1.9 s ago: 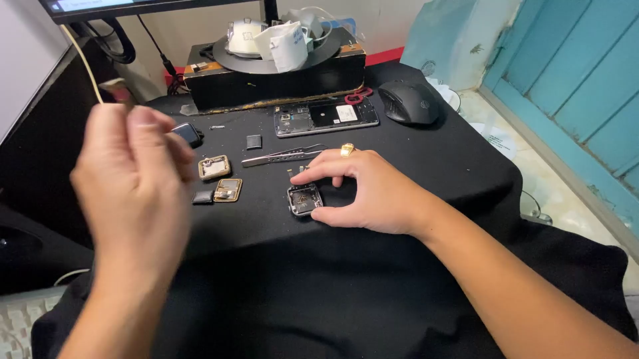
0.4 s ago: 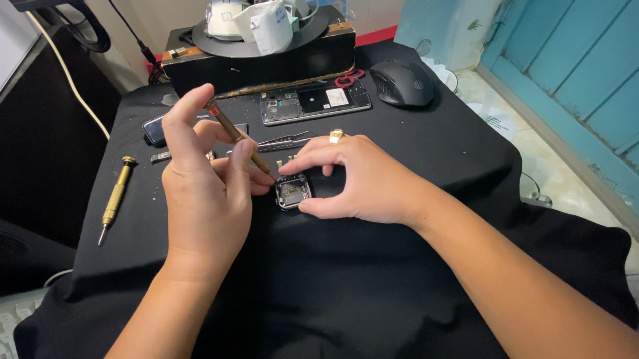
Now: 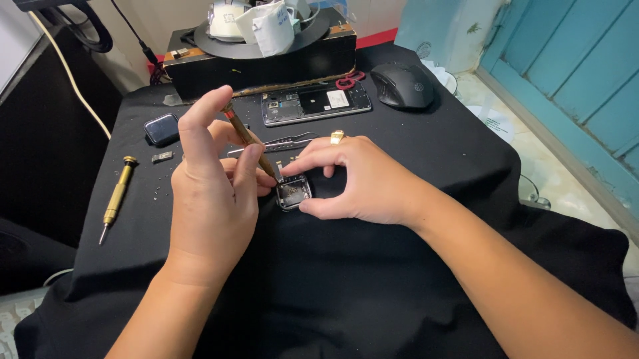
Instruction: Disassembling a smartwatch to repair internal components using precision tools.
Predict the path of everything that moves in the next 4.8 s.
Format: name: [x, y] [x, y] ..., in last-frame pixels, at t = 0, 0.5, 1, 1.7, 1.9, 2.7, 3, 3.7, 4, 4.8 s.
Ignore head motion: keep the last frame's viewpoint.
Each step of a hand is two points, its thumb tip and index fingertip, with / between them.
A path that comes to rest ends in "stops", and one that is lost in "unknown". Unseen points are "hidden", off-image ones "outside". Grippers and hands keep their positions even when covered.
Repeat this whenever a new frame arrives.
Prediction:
left hand: [253, 149]/[228, 97] [263, 152]/[230, 99] [249, 152]/[234, 101] [261, 155]/[232, 99] [259, 157]/[230, 99] [255, 158]/[214, 100] [257, 159]/[226, 99] [258, 164]/[218, 97] [259, 164]/[220, 98] [265, 166]/[231, 98]

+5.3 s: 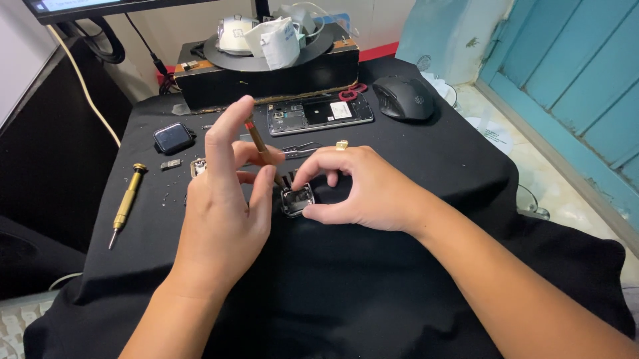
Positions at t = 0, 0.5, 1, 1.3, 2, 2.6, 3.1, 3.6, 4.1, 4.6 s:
brass screwdriver with red band: [266, 156] [254, 157] [231, 150] [201, 135] [77, 185] [121, 193] [100, 185] [262, 160] [267, 159] [273, 159]
left hand: [269, 170]/[247, 106] [267, 174]/[223, 109] [249, 159]/[186, 105] [217, 145]/[191, 113] [101, 185]/[72, 175] [141, 192]/[112, 187] [123, 187]/[91, 172] [277, 173]/[233, 118] [278, 171]/[240, 116] [282, 173]/[251, 113]
right hand: [307, 215]/[296, 193] [307, 214]/[284, 188] [307, 214]/[285, 186] [306, 213]/[294, 189] [305, 213]/[302, 192] [305, 216]/[303, 195] [304, 220]/[301, 191] [304, 221]/[309, 176] stops

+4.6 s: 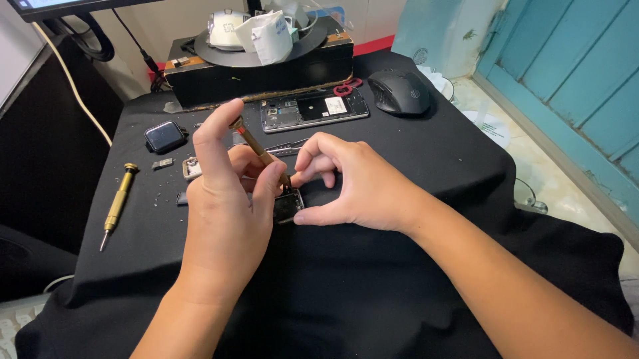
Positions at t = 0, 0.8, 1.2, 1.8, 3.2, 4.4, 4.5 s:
brass screwdriver with red band: [265, 158] [287, 149] [285, 151] [280, 152] [270, 152] [274, 152] [278, 152]
left hand: [275, 171]/[241, 111] [281, 167]/[285, 97] [298, 165]/[283, 99] [282, 168]/[274, 100] [277, 168]/[252, 101] [276, 167]/[263, 102] [274, 167]/[270, 100]
right hand: [298, 219]/[303, 175] [299, 223]/[311, 167] [300, 224]/[314, 169] stops

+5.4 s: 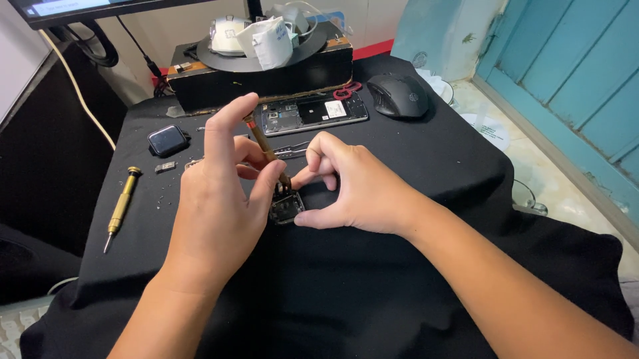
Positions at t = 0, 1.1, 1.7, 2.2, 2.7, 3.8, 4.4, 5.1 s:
brass screwdriver with red band: [270, 155] [275, 155] [262, 157] [240, 160] [93, 187] [124, 219] [136, 220] hidden
metal tweezers: [285, 153] [285, 153] [285, 153] [285, 153] [285, 153] [285, 153] [278, 154] [242, 203]
left hand: [279, 170]/[253, 102] [273, 171]/[264, 99] [273, 171]/[241, 105] [253, 167]/[202, 111] [115, 189]/[83, 166] [130, 235]/[129, 233] [271, 160]/[267, 155] [220, 207]/[218, 204]

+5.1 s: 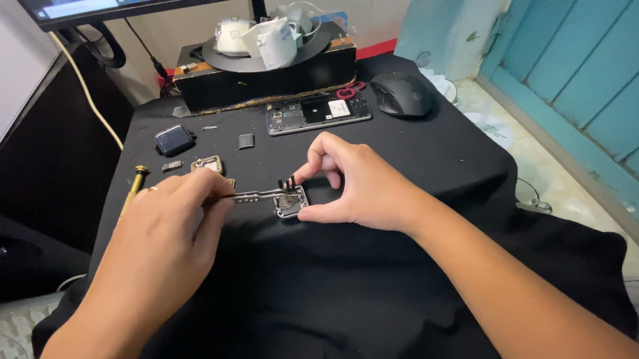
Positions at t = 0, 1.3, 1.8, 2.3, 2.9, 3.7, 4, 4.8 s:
metal tweezers: [247, 196] [237, 196] stops
left hand: [225, 204]/[223, 202] [221, 201]/[219, 202] [218, 202]/[216, 200] [214, 199]/[208, 202] stops

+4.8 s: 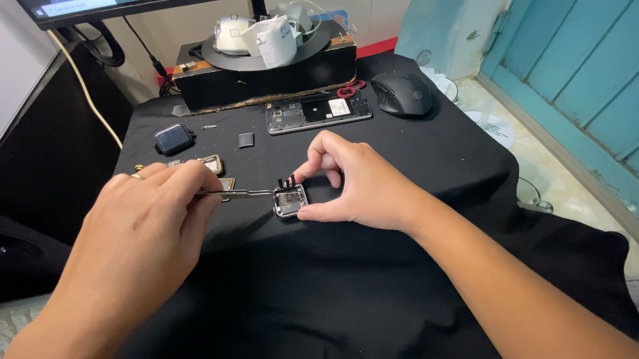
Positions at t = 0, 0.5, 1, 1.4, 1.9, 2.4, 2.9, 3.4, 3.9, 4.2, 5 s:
metal tweezers: [233, 193] [233, 192] [251, 191] [250, 192] [248, 192] [240, 191] [240, 193] [239, 193] [238, 191] [238, 192] [243, 196]
left hand: [214, 198]/[205, 200] [215, 197]/[209, 199] [237, 192]/[231, 199] [235, 194]/[229, 201] [230, 194]/[226, 202] [225, 196]/[218, 195] [225, 196]/[217, 196] [224, 194]/[219, 195] [222, 195]/[217, 195] [223, 195]/[218, 196] [226, 202]/[220, 202]

